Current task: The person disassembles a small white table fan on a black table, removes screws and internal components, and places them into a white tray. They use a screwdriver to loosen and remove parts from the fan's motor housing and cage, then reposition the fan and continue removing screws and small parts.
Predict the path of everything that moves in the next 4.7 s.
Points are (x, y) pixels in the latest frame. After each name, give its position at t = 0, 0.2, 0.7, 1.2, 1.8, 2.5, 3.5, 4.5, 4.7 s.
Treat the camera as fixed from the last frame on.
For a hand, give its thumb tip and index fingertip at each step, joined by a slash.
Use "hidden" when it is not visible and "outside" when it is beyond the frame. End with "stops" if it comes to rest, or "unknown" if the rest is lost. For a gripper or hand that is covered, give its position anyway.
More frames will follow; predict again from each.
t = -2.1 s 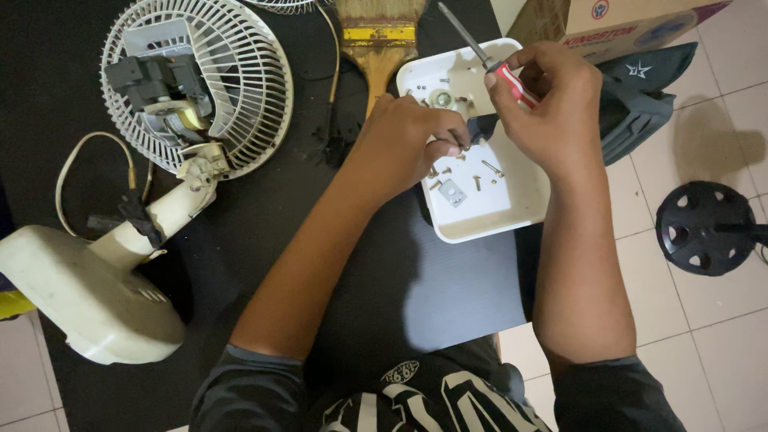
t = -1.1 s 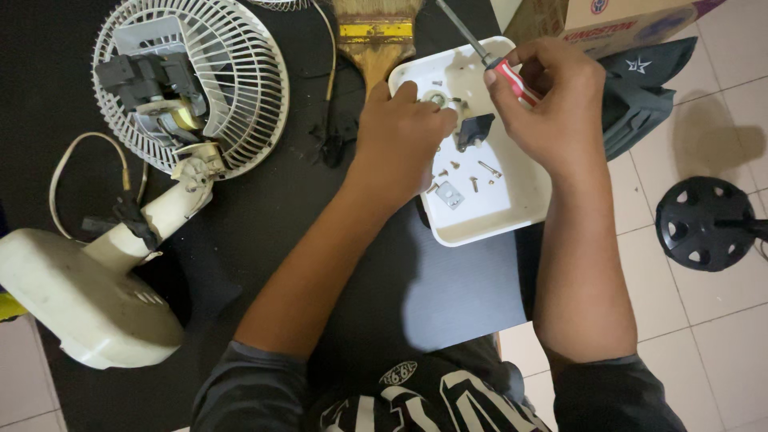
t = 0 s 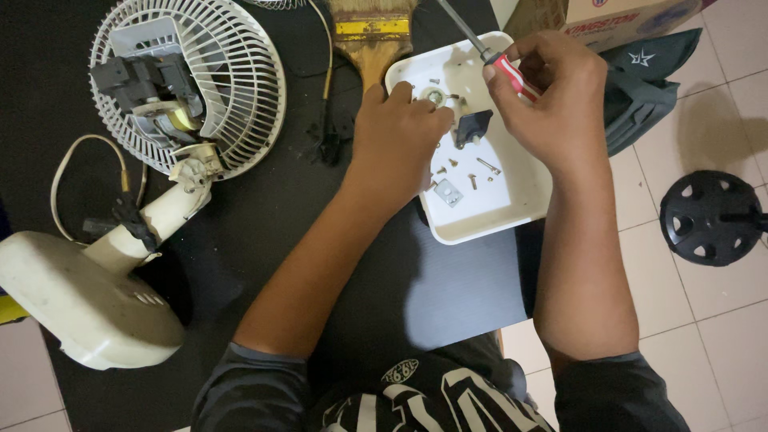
screwdriver with red and white handle: (491, 56) (492, 57) (491, 60) (489, 60) (491, 60) (448, 105) (461, 71) (257, 154) (271, 157)
small metal screw: hidden hidden hidden hidden hidden (396, 196) (292, 182) hidden hidden
left hand: (424, 150)/(438, 131) (421, 145)/(434, 135) (439, 137)/(445, 135) (444, 194)/(443, 202) (437, 206)/(447, 204) (402, 208)/(397, 188) (300, 182)/(285, 179) (192, 153)/(179, 154) (185, 152)/(167, 146)
right hand: (499, 73)/(514, 66) (501, 74)/(516, 67) (499, 76)/(515, 71) (499, 75)/(514, 67) (501, 75)/(516, 71) (456, 117)/(472, 108) (466, 91)/(480, 88) (241, 171)/(254, 187) (259, 175)/(279, 192)

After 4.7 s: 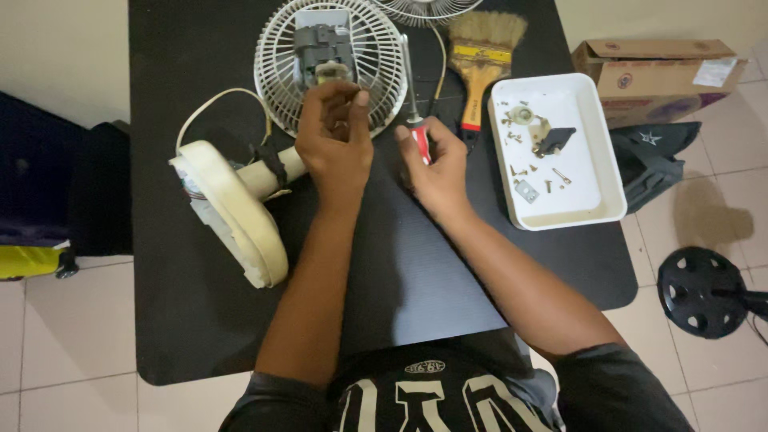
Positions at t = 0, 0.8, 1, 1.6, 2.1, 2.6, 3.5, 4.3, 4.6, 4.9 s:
screwdriver with red and white handle: (415, 119) (434, 115) (439, 113) (420, 121) (420, 119) (446, 108) (602, 91) (615, 84) (614, 82) (625, 79)
black square fan component: (554, 140) (554, 140) (554, 140) (554, 140) (554, 140) (554, 140) (560, 134) (561, 123) (567, 120) (575, 114)
small metal screw: hidden hidden hidden hidden hidden hidden (446, 144) (448, 148) (454, 150) (458, 155)
left hand: (364, 95)/(350, 89) (411, 120)/(412, 103) (416, 119)/(414, 101) (376, 98)/(379, 93) (401, 115)/(402, 108) (410, 123)/(411, 112) (444, 144)/(448, 134) (447, 150)/(450, 141) (450, 151)/(454, 142) (455, 157)/(459, 145)
right hand: (402, 131)/(409, 150) (419, 124)/(420, 133) (423, 125)/(421, 134) (404, 136)/(414, 150) (409, 132)/(416, 143) (423, 126)/(445, 131) (571, 128)/(583, 129) (574, 117)/(595, 118) (582, 111)/(594, 107) (582, 108)/(598, 110)

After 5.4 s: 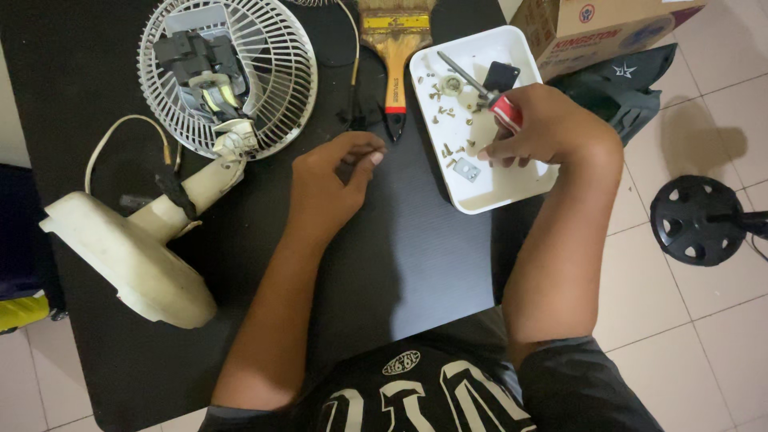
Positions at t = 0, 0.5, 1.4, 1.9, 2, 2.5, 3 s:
screwdriver with red and white handle: (491, 97) (481, 93) (455, 74) (464, 66) (496, 51) (486, 87) (561, 32)
small metal screw: (380, 151) (382, 153) (372, 165) (373, 159) (369, 155) (385, 156) hidden
small brass screw: hidden hidden (385, 160) (390, 151) (419, 126) hidden hidden
left hand: (378, 158)/(379, 141) (380, 159)/(380, 143) (370, 171)/(359, 155) (376, 165)/(363, 152) (371, 158)/(362, 146) (382, 160)/(384, 150) (379, 156)/(384, 145)
right hand: (487, 160)/(504, 141) (488, 147)/(495, 124) (386, 159)/(436, 122) (397, 145)/(447, 115) (425, 126)/(474, 102) (484, 138)/(492, 119) (524, 62)/(545, 65)

